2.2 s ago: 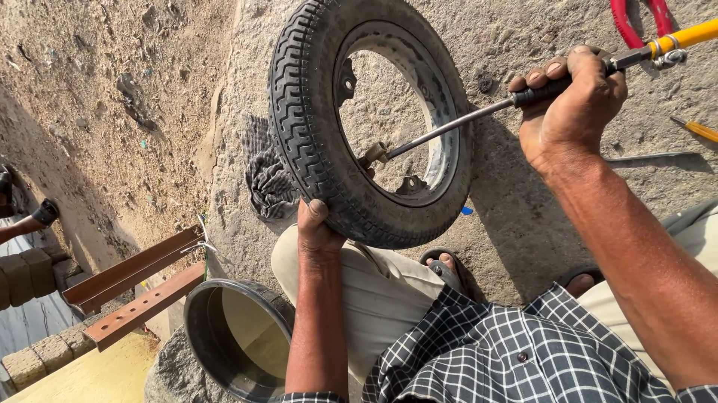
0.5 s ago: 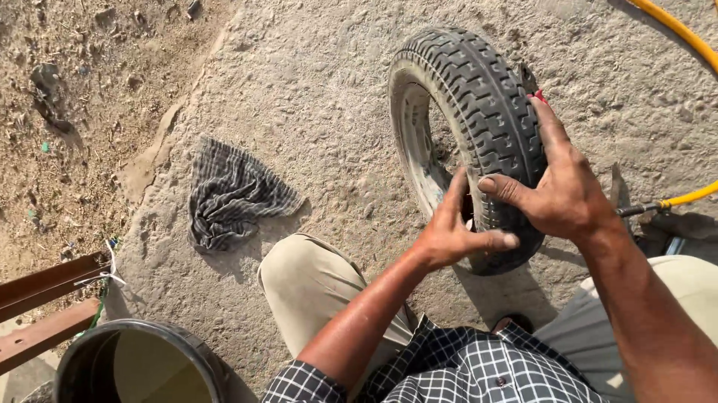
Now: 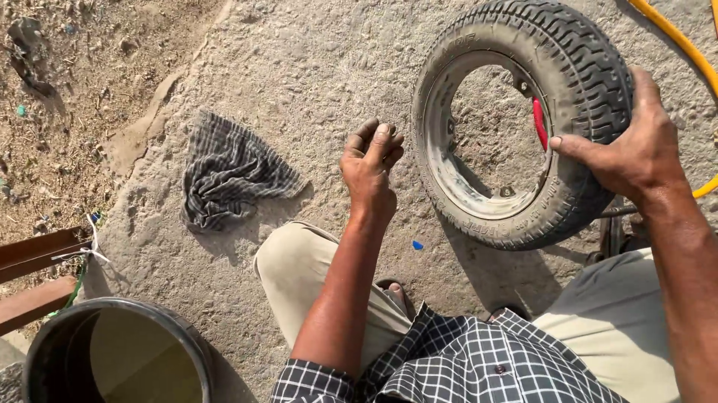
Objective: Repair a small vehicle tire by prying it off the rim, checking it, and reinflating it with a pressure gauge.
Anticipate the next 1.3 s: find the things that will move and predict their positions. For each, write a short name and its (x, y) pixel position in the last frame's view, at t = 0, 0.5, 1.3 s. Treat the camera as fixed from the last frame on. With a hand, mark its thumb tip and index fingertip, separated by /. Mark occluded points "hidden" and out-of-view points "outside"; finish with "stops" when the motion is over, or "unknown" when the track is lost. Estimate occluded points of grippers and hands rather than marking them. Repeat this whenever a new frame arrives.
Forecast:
small black tire on metal rim: (519, 123) (565, 84) (465, 79)
left hand: (381, 129)/(378, 119) (334, 114)/(331, 109) (333, 121)/(331, 118)
right hand: (558, 145)/(616, 75) (610, 92)/(616, 82) (465, 88)/outside

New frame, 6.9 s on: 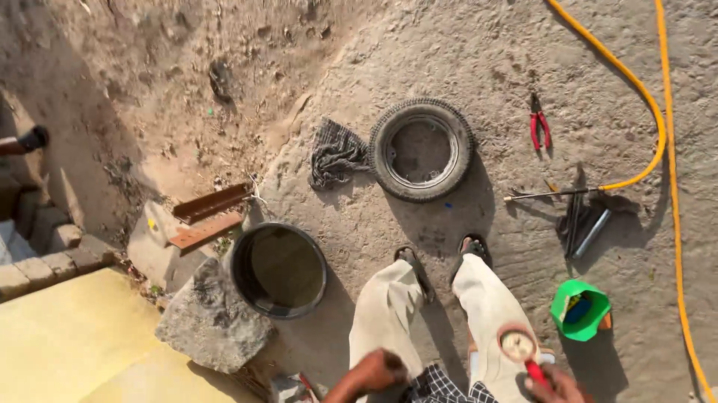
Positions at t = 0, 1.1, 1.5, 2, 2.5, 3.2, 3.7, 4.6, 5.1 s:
orange pressure gauge with red handle: (523, 354) (397, 169) (404, 158) (397, 158) (397, 155) stops
left hand: (403, 377)/(401, 370) (400, 182)/(390, 177) (396, 178)/(394, 183) (396, 181)/(398, 185) (393, 182)/(394, 178) (404, 176)/(408, 170) stops
right hand: (527, 379)/(532, 374) (388, 177)/(387, 172) (393, 169)/(394, 165) (389, 169)/(390, 164) stops

